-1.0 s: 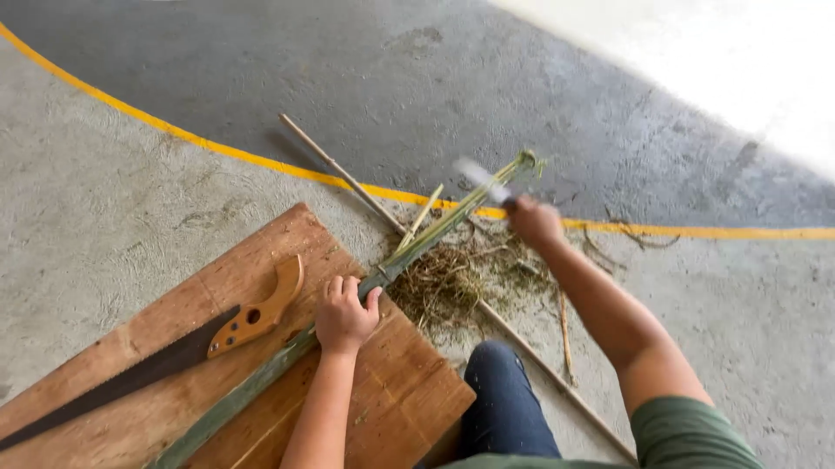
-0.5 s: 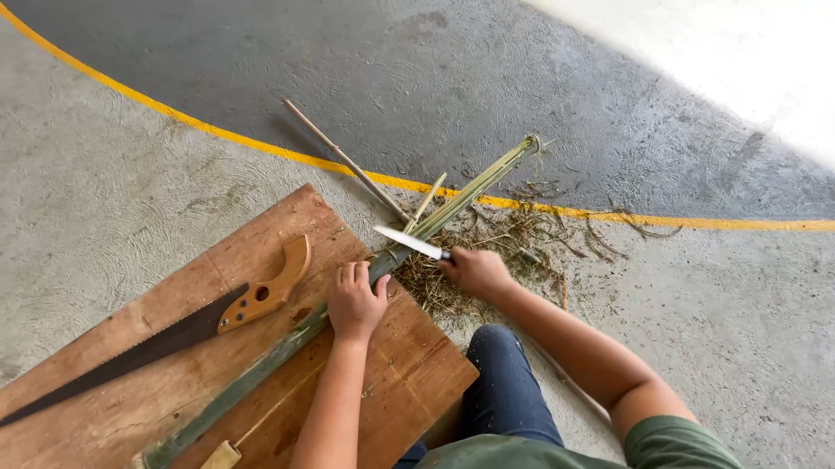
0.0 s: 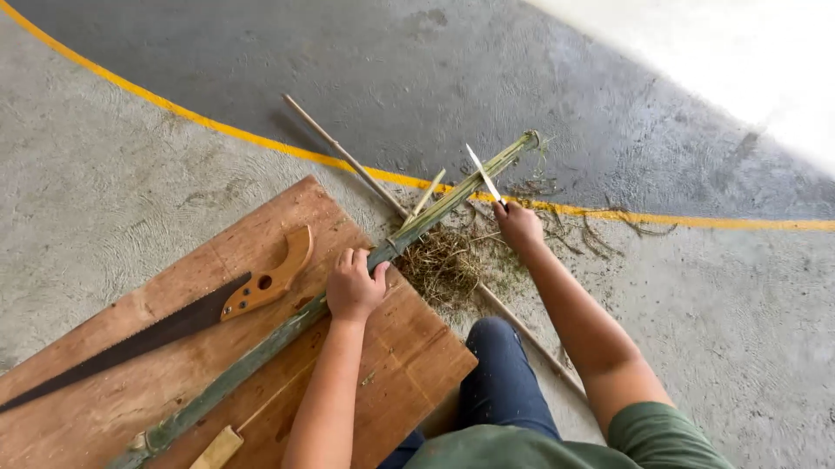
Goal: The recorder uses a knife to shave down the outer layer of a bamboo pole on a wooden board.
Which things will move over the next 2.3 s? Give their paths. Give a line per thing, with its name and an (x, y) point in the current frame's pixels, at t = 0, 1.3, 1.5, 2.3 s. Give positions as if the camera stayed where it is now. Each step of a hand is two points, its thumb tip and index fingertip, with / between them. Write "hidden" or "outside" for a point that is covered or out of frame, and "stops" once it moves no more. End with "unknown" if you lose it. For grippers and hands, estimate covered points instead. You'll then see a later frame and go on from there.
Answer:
knife with silver blade and dark handle: (488, 181) (462, 192) (503, 163) (526, 154)
right hand: (488, 216)/(497, 229) (488, 214)/(497, 219) (517, 198)/(516, 197) (528, 179)/(540, 195)

